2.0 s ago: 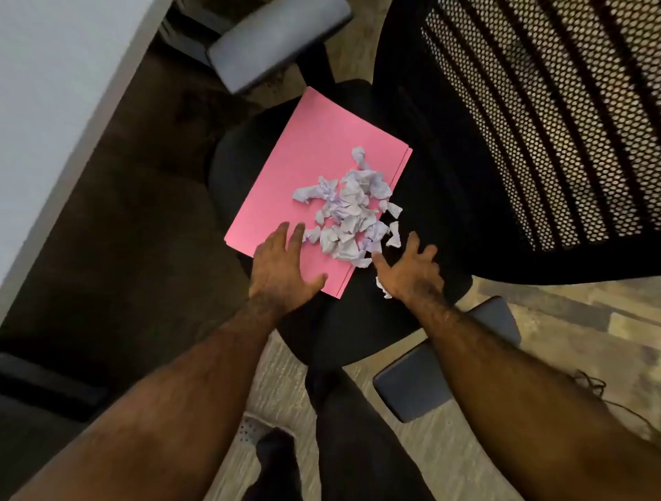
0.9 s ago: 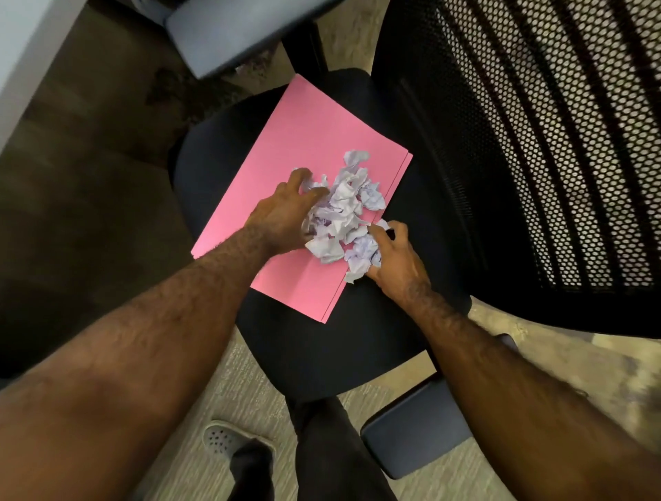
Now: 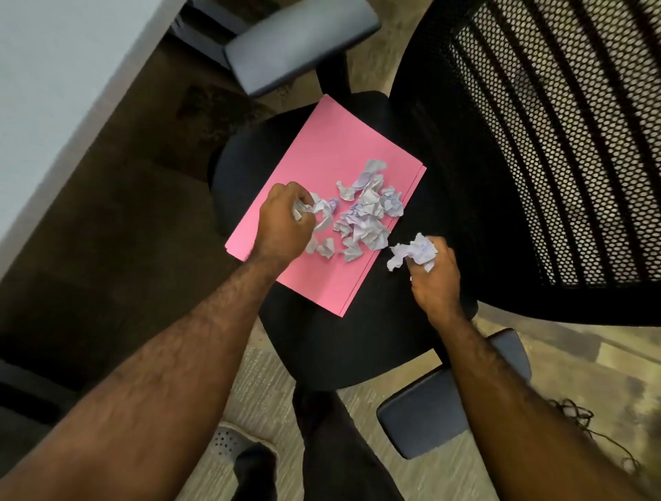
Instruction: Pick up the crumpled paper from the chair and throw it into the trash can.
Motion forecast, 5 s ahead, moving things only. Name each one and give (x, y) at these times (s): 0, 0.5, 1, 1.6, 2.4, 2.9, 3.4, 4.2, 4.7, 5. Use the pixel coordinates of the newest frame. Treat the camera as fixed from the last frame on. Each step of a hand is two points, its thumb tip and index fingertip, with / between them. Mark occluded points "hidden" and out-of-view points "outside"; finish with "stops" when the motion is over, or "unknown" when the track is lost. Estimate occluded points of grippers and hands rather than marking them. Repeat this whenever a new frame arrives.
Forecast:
handful of crumpled white paper: (315, 210) (213, 270) (3, 493) outside outside hidden hidden hidden hidden hidden
handful of crumpled white paper: (413, 251) (318, 262) (109, 408) outside outside hidden hidden hidden hidden hidden
handful of crumpled white paper: (323, 248) (323, 248) (323, 248) (323, 248) (323, 248) (323, 248) (323, 248) (323, 248) (345, 228) (339, 227)
handful of crumpled white paper: (368, 222) (368, 222) (368, 222) (368, 222) (368, 222) (368, 222) (368, 222) (368, 222) (378, 222) (383, 228)
left hand: (311, 211)/(312, 202) (228, 262)/(219, 259) (48, 458)/(19, 469) outside outside outside (55, 500)/(32, 460) (334, 288)/(298, 236) (355, 236)/(349, 205) (347, 237)/(337, 232)
right hand: (408, 257)/(419, 240) (306, 270)/(315, 250) (115, 416)/(94, 403) outside outside outside (96, 473)/(104, 414) (360, 248)/(414, 228) (366, 234)/(377, 206) (376, 239)/(384, 220)

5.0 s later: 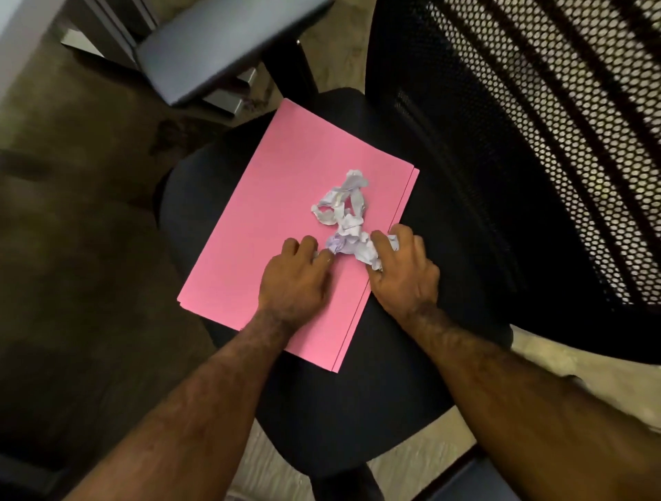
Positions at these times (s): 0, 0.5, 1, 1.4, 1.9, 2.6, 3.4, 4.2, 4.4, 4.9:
handful of crumpled white paper: (376, 249) (399, 226) (297, 283) (37, 500) outside outside hidden hidden hidden hidden
left hand: (330, 268)/(318, 261) (308, 244)/(297, 266) (156, 335)/(155, 365) outside outside outside outside (247, 357)/(224, 304) (309, 281)/(287, 216) (347, 254)/(346, 197)
right hand: (369, 264)/(376, 238) (409, 229)/(408, 228) (299, 289)/(297, 286) outside outside outside outside (289, 297)/(337, 239) (313, 254)/(357, 197) (349, 233)/(358, 225)

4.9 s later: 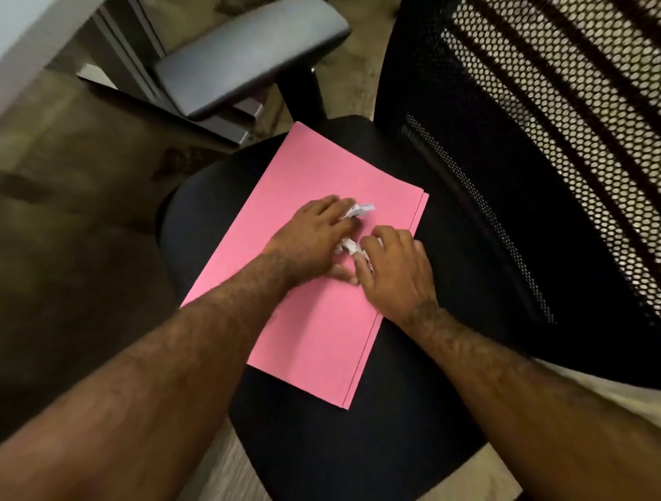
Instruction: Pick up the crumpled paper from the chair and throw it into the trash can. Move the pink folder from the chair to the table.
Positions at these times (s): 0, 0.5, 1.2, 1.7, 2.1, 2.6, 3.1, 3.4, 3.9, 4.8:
pink folder: (310, 263) (310, 263) (310, 263) (310, 263) (310, 263) (310, 263) (310, 263) (310, 263) (310, 263) (307, 292)
handful of crumpled white paper: (354, 215) (322, 248) outside outside outside outside hidden hidden hidden hidden
handful of crumpled white paper: (355, 249) (377, 262) outside outside outside outside hidden hidden hidden hidden
left hand: (357, 276)/(356, 219) (320, 253)/(306, 252) outside outside outside outside outside outside (134, 470)/(100, 405) (167, 364)/(174, 336)
right hand: (360, 255)/(369, 247) (368, 246)/(380, 264) outside outside outside outside outside outside (179, 431)/(237, 369) (348, 360)/(359, 363)

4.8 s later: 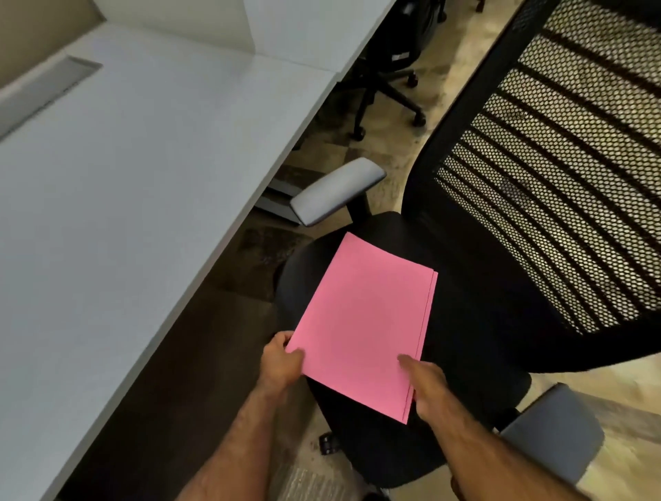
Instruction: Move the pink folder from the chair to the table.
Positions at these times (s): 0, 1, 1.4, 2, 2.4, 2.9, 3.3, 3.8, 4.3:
pink folder: (364, 325) (37, 462) outside outside outside outside outside outside outside
left hand: (299, 354)/(300, 340) outside outside outside outside outside outside outside outside
right hand: (396, 359)/(403, 365) outside outside outside outside outside outside outside outside

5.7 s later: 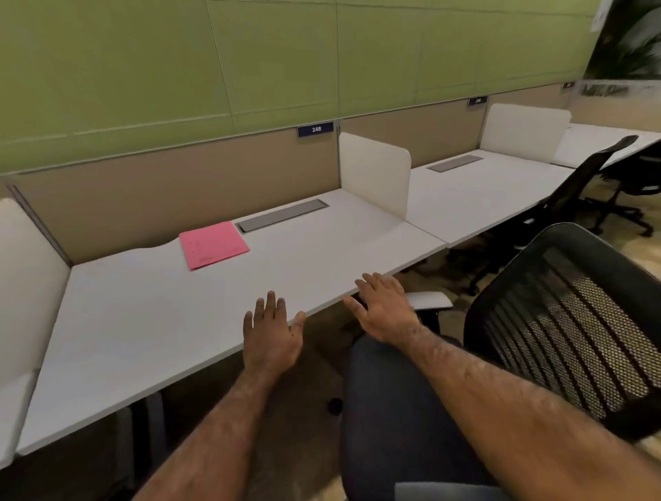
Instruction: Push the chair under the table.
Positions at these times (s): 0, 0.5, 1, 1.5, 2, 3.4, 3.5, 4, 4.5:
black mesh-back office chair: (496, 393) (496, 393) (496, 393) (496, 393) (587, 366) outside outside outside outside
left hand: (301, 313)/(280, 294) (400, 320)/(380, 296) (498, 345)/(469, 309) outside/(602, 289) outside/(652, 300) outside outside outside (353, 447)/(289, 385)
right hand: (348, 297)/(358, 278) (475, 294)/(480, 276) (588, 298)/(591, 284) (640, 273)/(633, 256) (596, 275)/(582, 253) outside outside (617, 396)/(584, 374) (492, 343)/(481, 297)

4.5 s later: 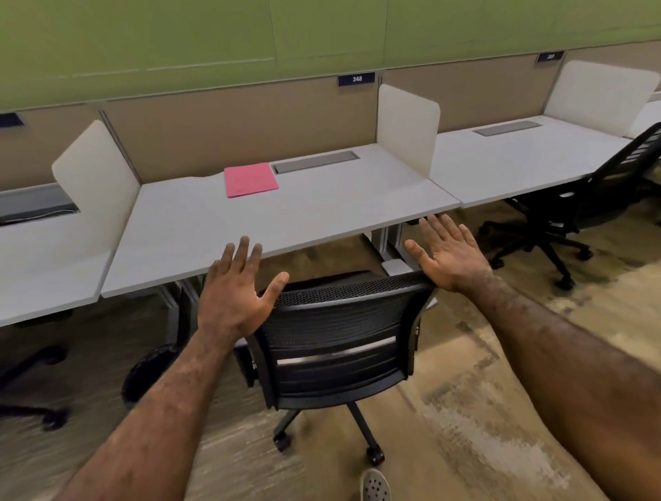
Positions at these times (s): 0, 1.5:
black mesh-back office chair: (336, 346) (282, 270)
left hand: (281, 275)/(254, 242) (221, 194)/(203, 182)
right hand: (411, 244)/(424, 217) (307, 165)/(318, 158)

